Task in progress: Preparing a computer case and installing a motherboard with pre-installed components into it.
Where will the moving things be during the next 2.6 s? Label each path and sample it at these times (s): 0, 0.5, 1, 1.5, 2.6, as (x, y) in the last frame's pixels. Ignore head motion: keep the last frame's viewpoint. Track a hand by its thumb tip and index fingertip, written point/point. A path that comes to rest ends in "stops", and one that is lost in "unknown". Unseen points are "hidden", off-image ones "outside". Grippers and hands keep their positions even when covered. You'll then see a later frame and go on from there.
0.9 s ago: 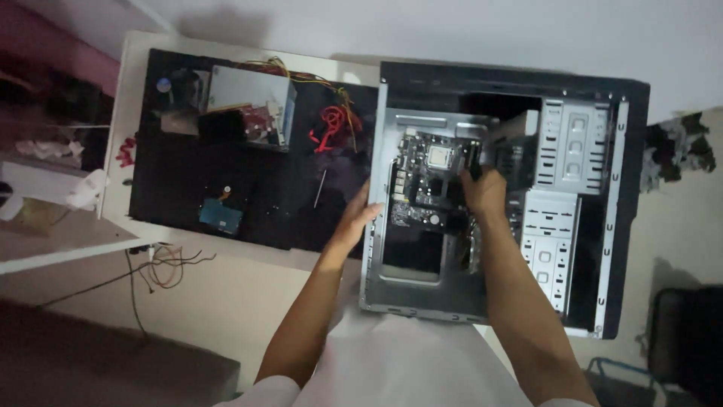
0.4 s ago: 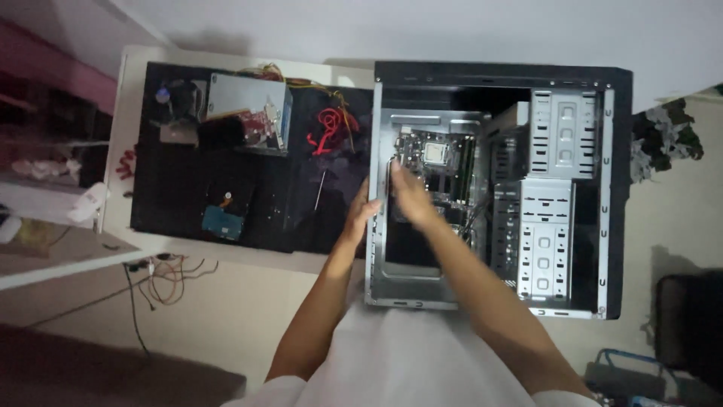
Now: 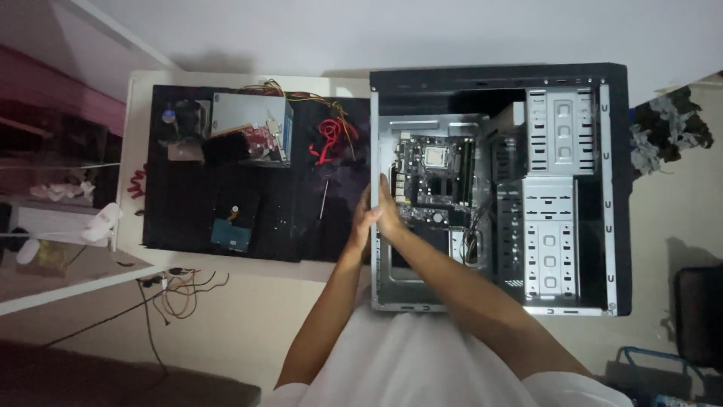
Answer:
left hand: (379, 207)/(374, 178) (380, 205)/(373, 178) (380, 205)/(374, 176) (378, 205)/(375, 181) (345, 185)/(369, 180)
right hand: (376, 168)/(374, 176) (374, 175)/(377, 177) (375, 179)/(382, 177) (380, 181)/(387, 175) (382, 194)/(386, 188)

